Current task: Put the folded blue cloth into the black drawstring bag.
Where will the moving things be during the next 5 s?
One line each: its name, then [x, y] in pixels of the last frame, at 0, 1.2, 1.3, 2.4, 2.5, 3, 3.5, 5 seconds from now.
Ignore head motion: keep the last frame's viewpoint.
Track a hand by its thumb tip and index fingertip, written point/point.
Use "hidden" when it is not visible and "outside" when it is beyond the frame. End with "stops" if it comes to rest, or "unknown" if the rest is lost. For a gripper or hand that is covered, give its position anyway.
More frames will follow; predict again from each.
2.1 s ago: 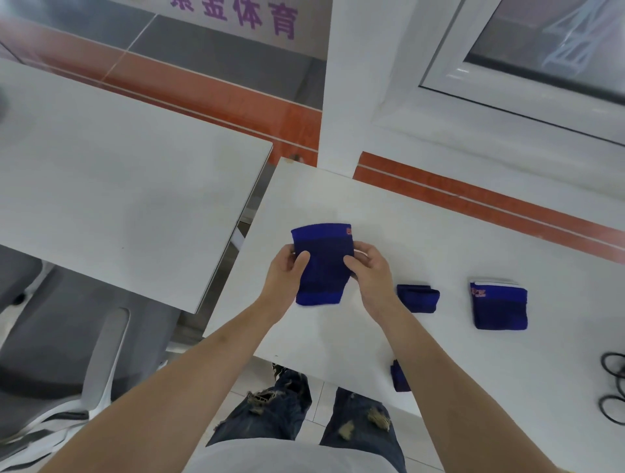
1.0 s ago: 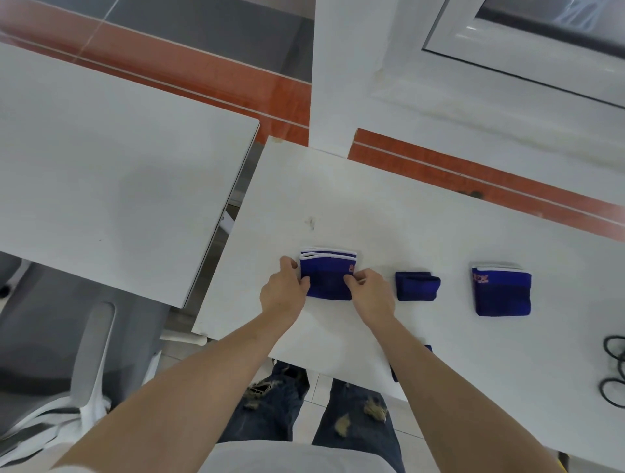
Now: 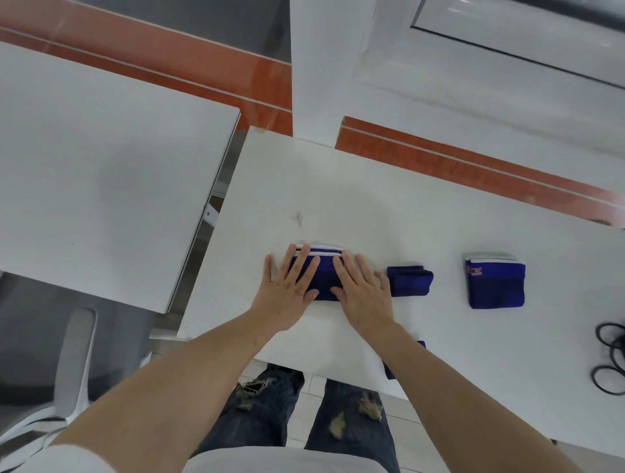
small folded navy cloth: [410, 281] [410, 281] [410, 281] [413, 289] [410, 293] [482, 334] outside outside
small folded navy cloth: [403, 360] [413, 365] [418, 359] [446, 335] [448, 336] [546, 377] outside outside
left hand: [315, 287]/[311, 254] [383, 331]/[379, 309] [387, 332]/[382, 311] [401, 303]/[405, 273] [399, 308]/[403, 276] [476, 336]/[472, 306] outside outside
right hand: [336, 288]/[342, 260] [424, 365]/[418, 343] [430, 359]/[423, 338] [445, 346]/[451, 325] [445, 346]/[453, 326] [550, 377]/[556, 356] outside outside

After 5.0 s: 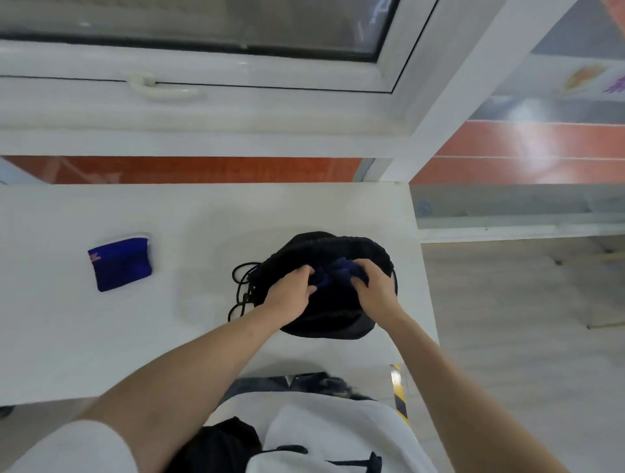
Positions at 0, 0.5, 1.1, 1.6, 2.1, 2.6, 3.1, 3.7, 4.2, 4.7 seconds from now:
blue cloth sleeve with white trim: [120, 263] [120, 263] [120, 263] [120, 263] [120, 263] [120, 263] [113, 264] [34, 292] [42, 301] [34, 312]
small folded navy cloth: [321, 277] hidden hidden hidden [309, 290] stops
small folded navy cloth: [347, 272] hidden hidden hidden [343, 287] stops
left hand: [314, 285]/[311, 271] [308, 284]/[310, 276] [313, 286]/[309, 275] [205, 304]/[201, 286] [39, 349]/[38, 328] [16, 318]/[16, 300] [8, 324]/[8, 306] outside outside outside
right hand: [356, 278]/[352, 264] [347, 282]/[338, 271] [345, 283]/[342, 271] [258, 292]/[256, 281] [117, 326]/[118, 309] [106, 279]/[104, 267] [114, 281]/[108, 261] [32, 299]/[27, 274] [30, 311]/[48, 271] [20, 321]/[44, 285]

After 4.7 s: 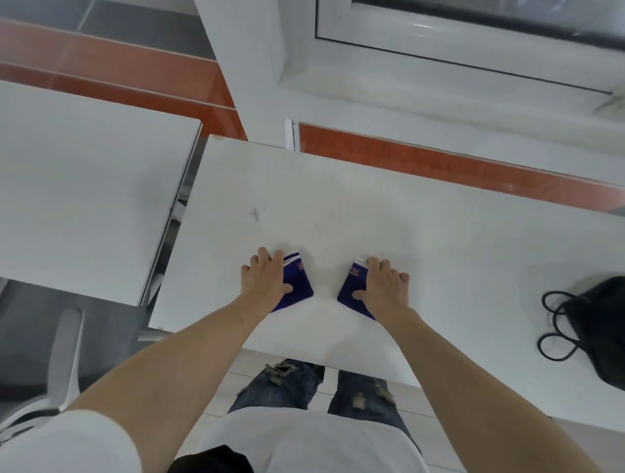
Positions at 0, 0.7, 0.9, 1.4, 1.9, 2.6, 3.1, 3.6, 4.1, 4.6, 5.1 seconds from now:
blue cloth sleeve with white trim: [292, 281] [338, 296] [402, 301] [619, 409] outside outside outside outside outside outside outside
blue cloth sleeve with white trim: [357, 288] [412, 318] [487, 357] outside outside outside outside outside outside outside outside
black drawstring bag: [601, 330] [601, 330] [601, 330] [601, 330] [601, 330] [601, 330] [601, 330] [601, 330] [601, 330] outside outside
left hand: [289, 287]/[276, 262] [331, 285]/[330, 273] [398, 295]/[398, 272] [624, 413]/outside outside outside outside outside outside outside outside
right hand: [354, 295]/[372, 266] [427, 307]/[425, 292] [497, 337]/[489, 319] outside outside outside outside outside outside outside outside

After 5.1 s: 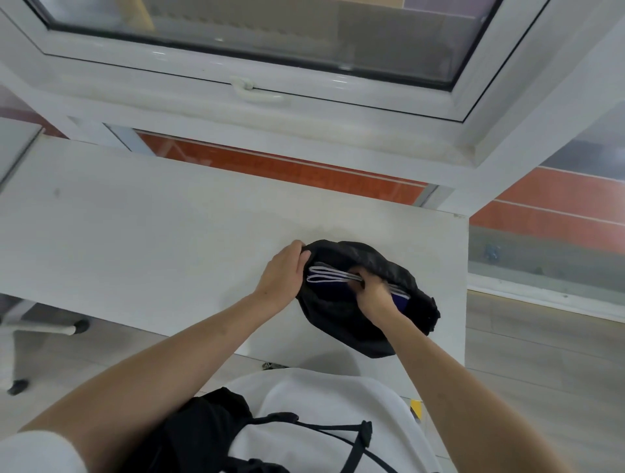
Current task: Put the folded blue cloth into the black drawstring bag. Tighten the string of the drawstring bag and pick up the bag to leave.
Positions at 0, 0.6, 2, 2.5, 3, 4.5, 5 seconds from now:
black drawstring bag: [359, 300] [349, 298] [356, 261] [352, 259] [353, 255] [353, 268] [354, 270]
left hand: [304, 250]/[303, 260] [308, 247]/[307, 250] [255, 184]/[260, 215] [282, 208]/[277, 229] [276, 206]/[280, 219] [296, 226]/[296, 245] [246, 209]/[240, 220]
right hand: [351, 279]/[349, 272] [402, 289]/[397, 282] [482, 249]/[485, 273] [440, 255]/[443, 273] [460, 257]/[460, 270] [417, 256]/[418, 275] [468, 251]/[471, 273]

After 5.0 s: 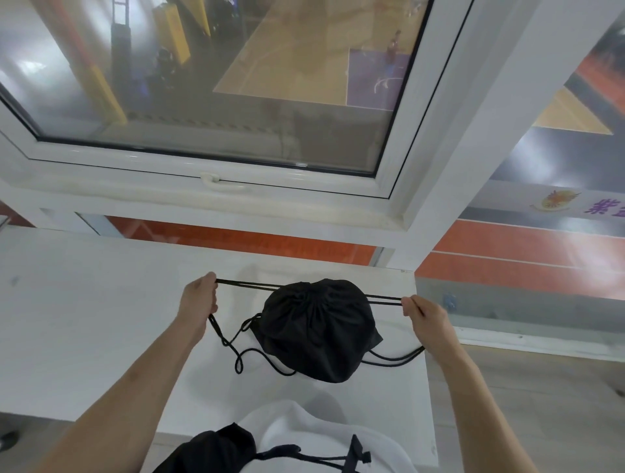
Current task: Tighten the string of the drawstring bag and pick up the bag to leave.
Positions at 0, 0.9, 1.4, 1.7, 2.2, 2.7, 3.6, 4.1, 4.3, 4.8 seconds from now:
black drawstring bag: [317, 329] [303, 339] [282, 355] outside hidden hidden hidden hidden hidden hidden
left hand: [213, 281]/[207, 291] [234, 313]/[237, 330] [185, 354]/[166, 332] outside unknown
right hand: [406, 300]/[412, 320] [301, 310]/[305, 284] [249, 314]/[242, 285] [82, 444]/[67, 409] unknown

